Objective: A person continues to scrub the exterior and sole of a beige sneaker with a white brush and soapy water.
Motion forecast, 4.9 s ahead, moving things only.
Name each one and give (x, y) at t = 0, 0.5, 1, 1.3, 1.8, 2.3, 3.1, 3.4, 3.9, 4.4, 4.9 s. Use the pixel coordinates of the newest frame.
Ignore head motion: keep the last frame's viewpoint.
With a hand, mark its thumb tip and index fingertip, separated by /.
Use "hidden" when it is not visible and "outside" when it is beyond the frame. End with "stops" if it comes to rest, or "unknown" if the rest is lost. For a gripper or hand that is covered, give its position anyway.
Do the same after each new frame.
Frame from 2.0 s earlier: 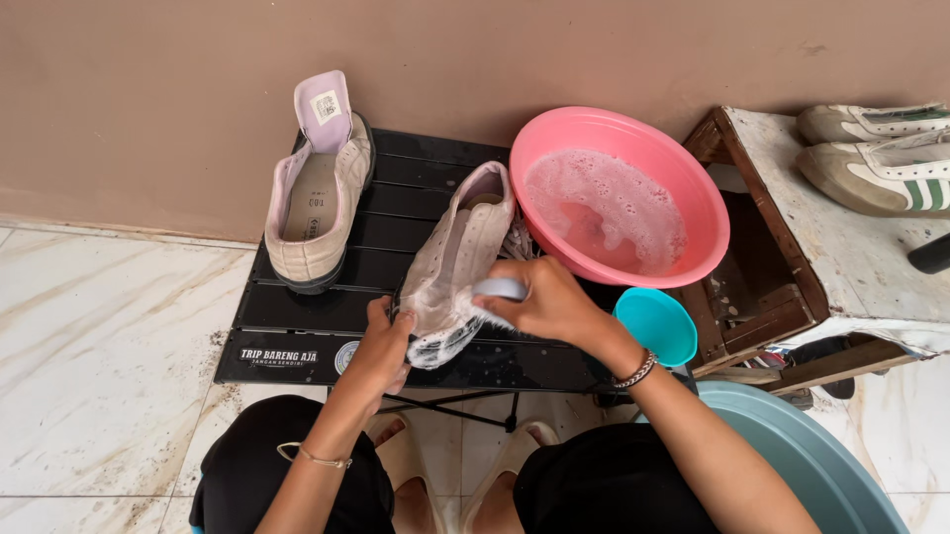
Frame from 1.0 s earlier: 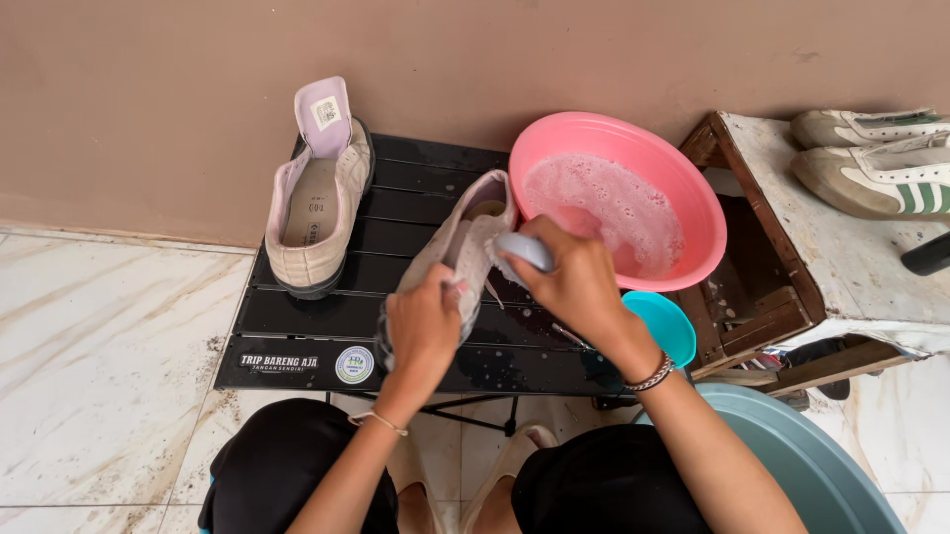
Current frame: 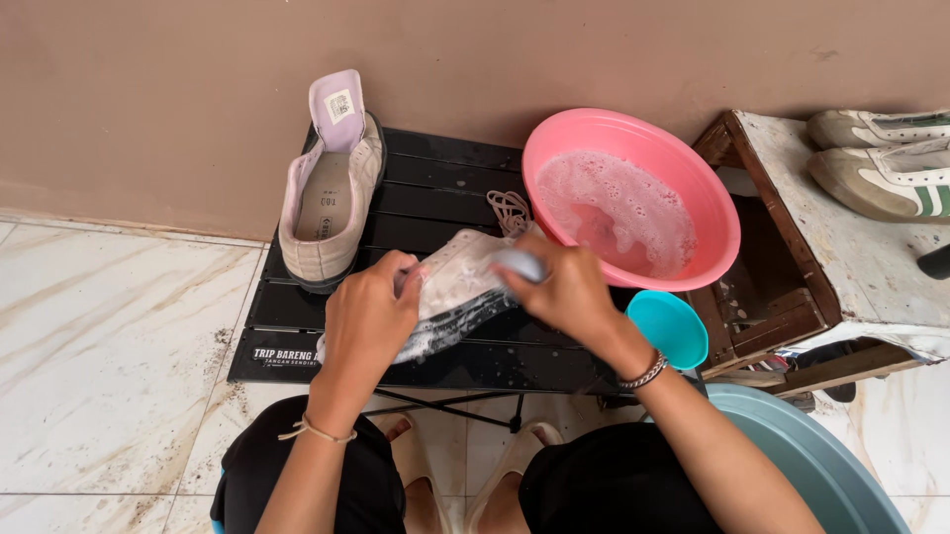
white scrub brush: (517, 267) (512, 270) (482, 319) (487, 299) (499, 298) (489, 336) (496, 291) (488, 296) (510, 261) (482, 276) (496, 246)
left hand: (423, 278)/(418, 274) (418, 262)/(416, 255) (416, 264)/(411, 260) (407, 262)/(408, 257) (412, 263)/(411, 259) (423, 276)/(408, 266) (428, 281)/(429, 263) (439, 296)/(441, 288) (438, 303)/(436, 300) (443, 306)/(433, 311) (443, 307)/(431, 316)
right hand: (503, 274)/(510, 262) (494, 277)/(504, 269) (460, 328)/(471, 317) (468, 305)/(480, 298) (473, 304)/(483, 296) (465, 335)/(474, 332) (475, 299)/(476, 290) (463, 295)/(471, 289) (493, 268)/(501, 258) (459, 278)/(465, 268) (480, 247)/(495, 244)

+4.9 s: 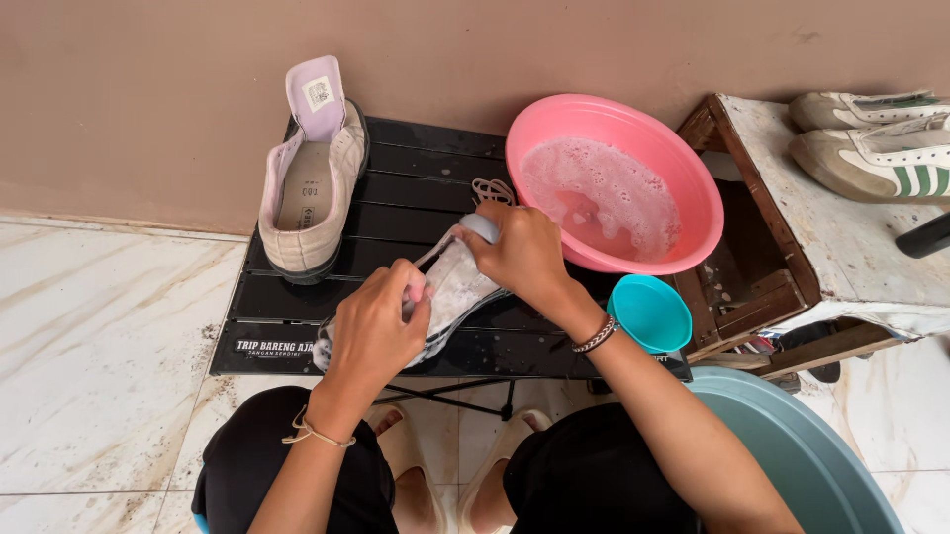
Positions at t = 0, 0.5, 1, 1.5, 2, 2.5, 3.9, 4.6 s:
beige sneaker with black sole: (435, 292) (434, 295) (428, 299) (432, 294) (437, 294) (440, 298) (434, 277) (451, 257)
white scrub brush: (478, 231) (458, 271) (502, 256) (499, 266) (480, 307) (503, 278) (500, 263) (590, 217)
left hand: (426, 294)/(413, 302) (423, 297)/(418, 301) (460, 283)/(461, 275) (451, 270)/(453, 261) (444, 269)/(447, 262) (453, 277)/(456, 272) (424, 279)/(427, 262) (472, 280)/(480, 263)
right hand: (462, 233)/(477, 230) (437, 275)/(447, 264) (487, 261)/(491, 256) (485, 273)/(492, 264) (467, 317)/(473, 305) (499, 285)/(503, 271) (489, 271)/(496, 255) (580, 227)/(585, 218)

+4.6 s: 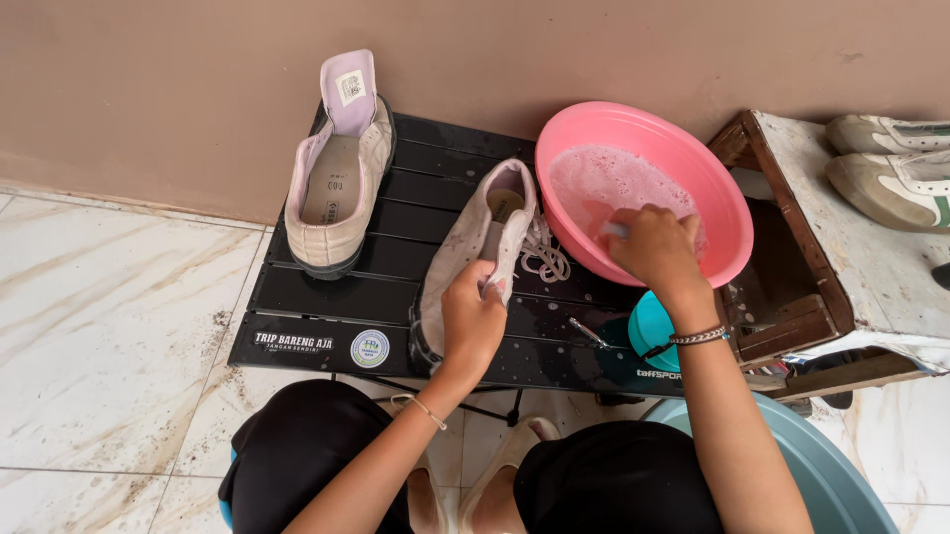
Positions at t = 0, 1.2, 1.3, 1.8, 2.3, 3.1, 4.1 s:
white scrub brush: (616, 230) (493, 313) (475, 333) (495, 286) (491, 324) (495, 294) (493, 300)
left hand: (495, 287)/(503, 270) (446, 311)/(424, 317) (437, 303)/(418, 304) stops
right hand: (606, 240)/(611, 230) (478, 317)/(480, 305) (456, 341)/(453, 330) (484, 287)/(490, 274) (459, 321)/(457, 313) (478, 297)/(485, 286) (480, 300)/(485, 291)

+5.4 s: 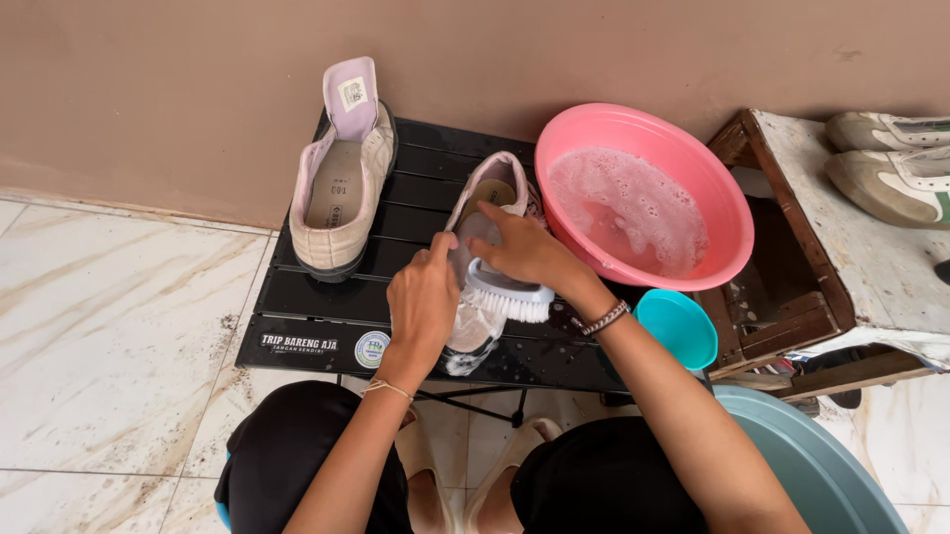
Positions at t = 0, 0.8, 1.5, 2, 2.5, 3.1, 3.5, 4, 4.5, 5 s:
white scrub brush: (509, 292) (548, 291) (496, 248) (526, 242) (518, 250) (479, 252) (479, 269) (512, 243) (607, 228) (479, 255)
left hand: (443, 266)/(452, 247) (464, 270)/(455, 271) (456, 252)/(467, 258) (487, 266)/(469, 258) (473, 247)/(488, 239) (443, 246)/(459, 235) (446, 242)/(465, 232) (440, 238)/(458, 228) (490, 266)/(487, 267) (458, 243)/(458, 259)
right hand: (466, 243)/(480, 211) (512, 250)/(501, 245) (483, 246)/(497, 236) (511, 226)/(526, 225) (492, 249)/(509, 243) (456, 248)/(476, 246) (460, 265)/(475, 263) (494, 239)/(503, 241) (589, 235)/(601, 229) (464, 262)/(473, 243)

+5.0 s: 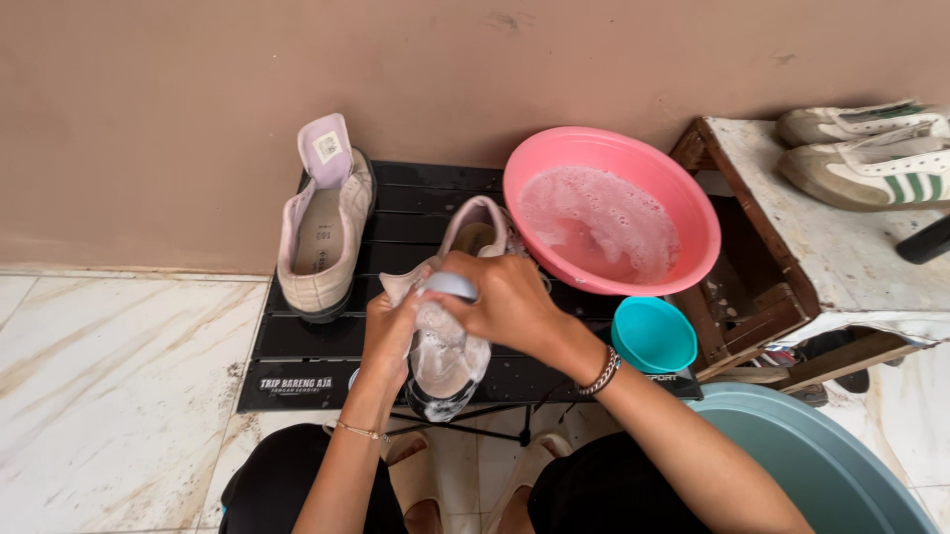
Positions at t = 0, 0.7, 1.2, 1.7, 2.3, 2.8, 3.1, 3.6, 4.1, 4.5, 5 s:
white scrub brush: (448, 289) (470, 285) (441, 303) (468, 278) (487, 261) (447, 312) (455, 310) (449, 343) (454, 305) (458, 290) (494, 264)
left hand: (433, 278)/(435, 293) (436, 271)/(451, 288) (417, 267)/(436, 296) (419, 279)/(444, 299) (422, 268)/(451, 294) (413, 282)/(434, 306) (418, 265)/(446, 294) (435, 278)/(450, 296) (424, 291)/(443, 289) (416, 278)/(428, 278) (464, 335)/(446, 289)
right hand: (434, 297)/(442, 279) (448, 290)/(461, 284) (420, 308)/(435, 304) (448, 281)/(461, 276) (468, 257)/(481, 260) (425, 313)/(440, 312) (434, 310)/(452, 315) (427, 347)/(441, 350) (442, 306)/(461, 302) (446, 292)/(458, 287) (481, 264)/(498, 261)

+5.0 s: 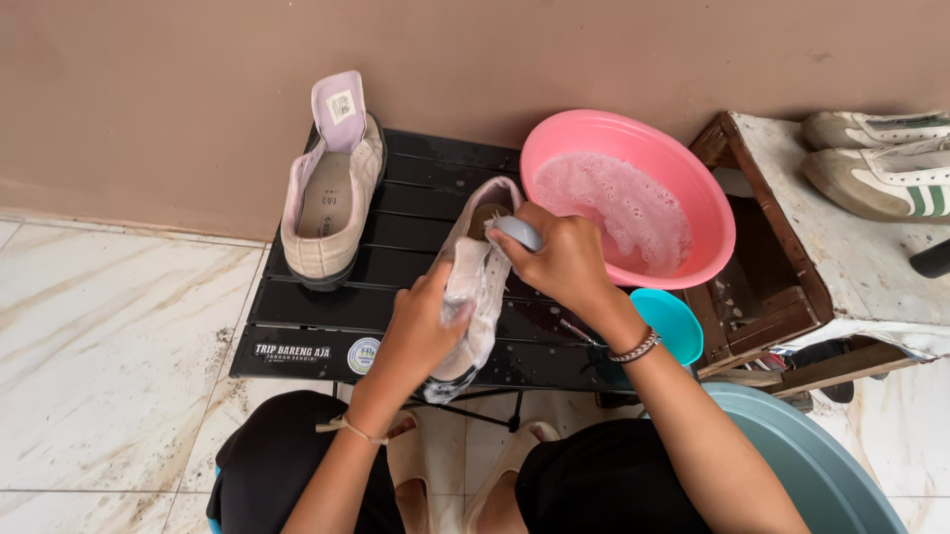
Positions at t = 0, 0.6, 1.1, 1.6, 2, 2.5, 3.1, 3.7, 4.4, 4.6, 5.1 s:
white scrub brush: (512, 234) (462, 292) (455, 294) (446, 327) (432, 346) (452, 298) (495, 275) (466, 313) (449, 312) (455, 295) (459, 287)
left hand: (473, 306)/(458, 257) (444, 261)/(435, 266) (441, 265)/(442, 261) (442, 266)/(447, 258) (438, 269)/(446, 260) (445, 259)/(449, 253) (429, 266)/(436, 274) (444, 278)/(445, 273) (447, 265)/(444, 260) (445, 271)/(447, 260) (443, 243)/(459, 262)
right hand: (499, 232)/(516, 231) (453, 300)/(462, 286) (450, 302)/(462, 298) (446, 342)/(447, 326) (430, 353)/(429, 339) (458, 311)/(460, 296) (478, 284)/(482, 272) (457, 327)/(456, 317) (438, 323)/(450, 320) (442, 304)/(453, 292) (445, 290)/(454, 283)

